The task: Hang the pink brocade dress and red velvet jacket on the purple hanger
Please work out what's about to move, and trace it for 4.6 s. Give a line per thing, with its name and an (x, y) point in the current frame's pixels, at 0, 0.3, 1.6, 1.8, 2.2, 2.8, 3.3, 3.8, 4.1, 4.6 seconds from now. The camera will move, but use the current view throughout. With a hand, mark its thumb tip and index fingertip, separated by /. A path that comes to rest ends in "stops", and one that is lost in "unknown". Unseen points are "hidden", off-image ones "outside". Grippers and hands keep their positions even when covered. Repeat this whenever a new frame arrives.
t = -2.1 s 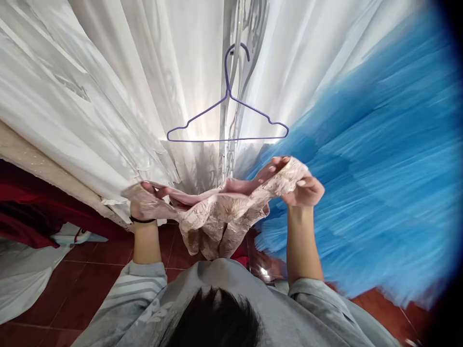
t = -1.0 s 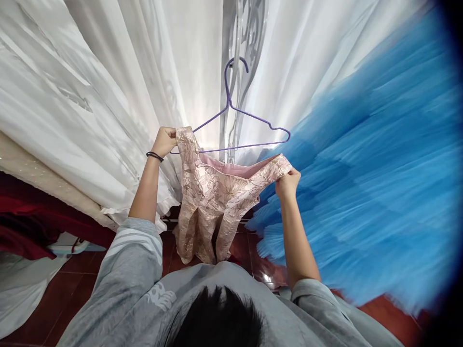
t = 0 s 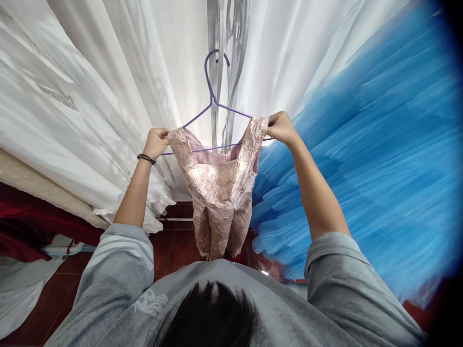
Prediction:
red velvet jacket: hidden hidden hidden (225, 250) (241, 241) (240, 235) (244, 225) (218, 232) (209, 229) (202, 245)
left hand: (179, 139)/(172, 138) (172, 143)/(174, 142) (213, 259)/(212, 258) (209, 253)/(210, 240) (232, 242)/(232, 230) (231, 237)/(229, 224) (209, 232)/(205, 223) (181, 216)/(181, 217) (164, 213)/(161, 212) (159, 221)/(158, 221)

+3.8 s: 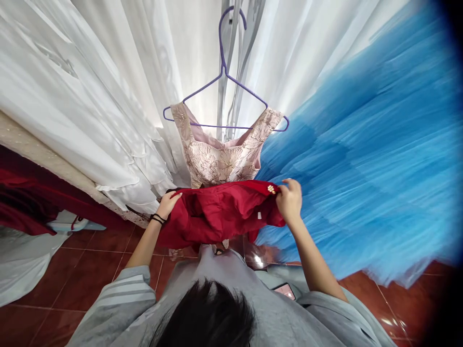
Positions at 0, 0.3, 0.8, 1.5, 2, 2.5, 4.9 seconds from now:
pink brocade dress: (224, 170) (224, 170) (224, 170) (224, 170) (218, 177) (210, 175) (217, 201)
red velvet jacket: (218, 212) (209, 208) (201, 224) (166, 225) (124, 224) (145, 160) (225, 135)
purple hanger: (224, 96) (224, 96) (224, 96) (224, 96) (223, 101) (216, 102) (223, 82)
left hand: (183, 196)/(182, 198) (166, 191)/(163, 190) (161, 200)/(159, 200) (111, 214)/(111, 212) (115, 165)/(115, 170) (137, 106)/(133, 110) (181, 93)/(178, 109)
right hand: (282, 193)/(274, 189) (271, 192)/(266, 181) (246, 205)/(242, 208) (214, 208)/(208, 201) (260, 110)/(263, 119) (254, 113)/(260, 125) unknown

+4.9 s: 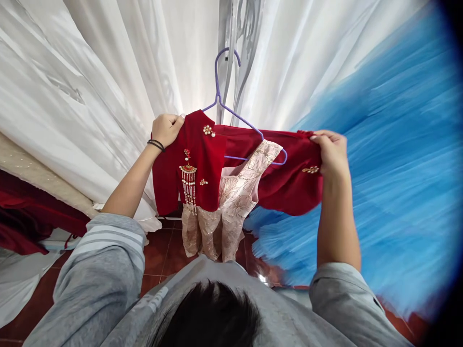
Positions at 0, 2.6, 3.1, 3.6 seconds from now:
left hand: (182, 115)/(179, 129) (219, 180)/(213, 185) (193, 154)/(189, 155) (179, 127)/(172, 119)

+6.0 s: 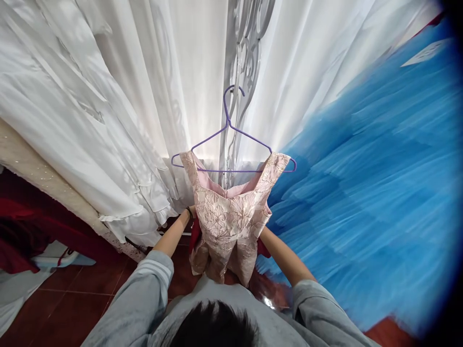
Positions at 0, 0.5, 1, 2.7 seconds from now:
pink brocade dress: (229, 221) (229, 221) (225, 214) (218, 207)
red velvet jacket: hidden hidden (261, 241) (220, 303)

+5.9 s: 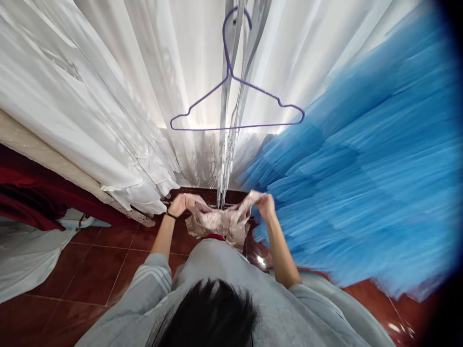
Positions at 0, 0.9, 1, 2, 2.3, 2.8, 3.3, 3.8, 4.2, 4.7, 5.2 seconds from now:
pink brocade dress: (220, 223) (212, 185) (214, 184) (242, 177) (242, 181) (243, 175) (230, 175) (225, 176) (223, 179) stops
purple hanger: (232, 98) (232, 98) (232, 98) (236, 105) (235, 108) (233, 105) (225, 103) (226, 103) (226, 103) (229, 99) (229, 104)
left hand: (188, 196)/(187, 199) (170, 125)/(168, 124) (177, 122)/(174, 123) (177, 133)/(177, 135) (181, 137)/(182, 140) (177, 131)/(173, 137) (172, 125)/(168, 123) (176, 124)/(174, 122) (174, 117)/(177, 110) (171, 113)/(170, 114) (177, 118)/(176, 121)
right hand: (260, 196)/(263, 202) (249, 157)/(248, 158) (260, 152)/(256, 153) (332, 116)/(327, 110) (335, 132)/(328, 126) (319, 102)/(316, 109) (273, 112)/(291, 122) (278, 122)/(279, 123) (281, 124)/(277, 130) (284, 114)/(285, 118) (277, 122)/(278, 125)

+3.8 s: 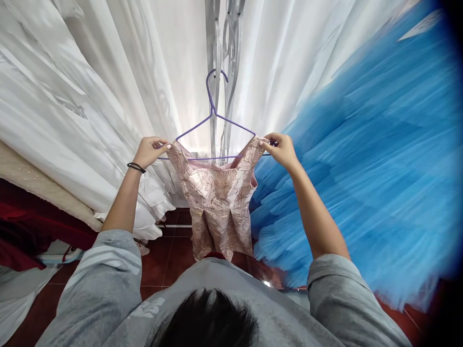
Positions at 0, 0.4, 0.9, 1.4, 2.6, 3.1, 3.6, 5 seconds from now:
pink brocade dress: (218, 194) (216, 198) (217, 200) (213, 202) (215, 192) stops
red velvet jacket: (215, 255) (215, 255) (215, 255) (215, 255) hidden (213, 275) (210, 254) (233, 244)
left hand: (172, 149)/(169, 148) (170, 143)/(172, 137) (167, 140)/(166, 141) (172, 144)/(171, 147) unknown

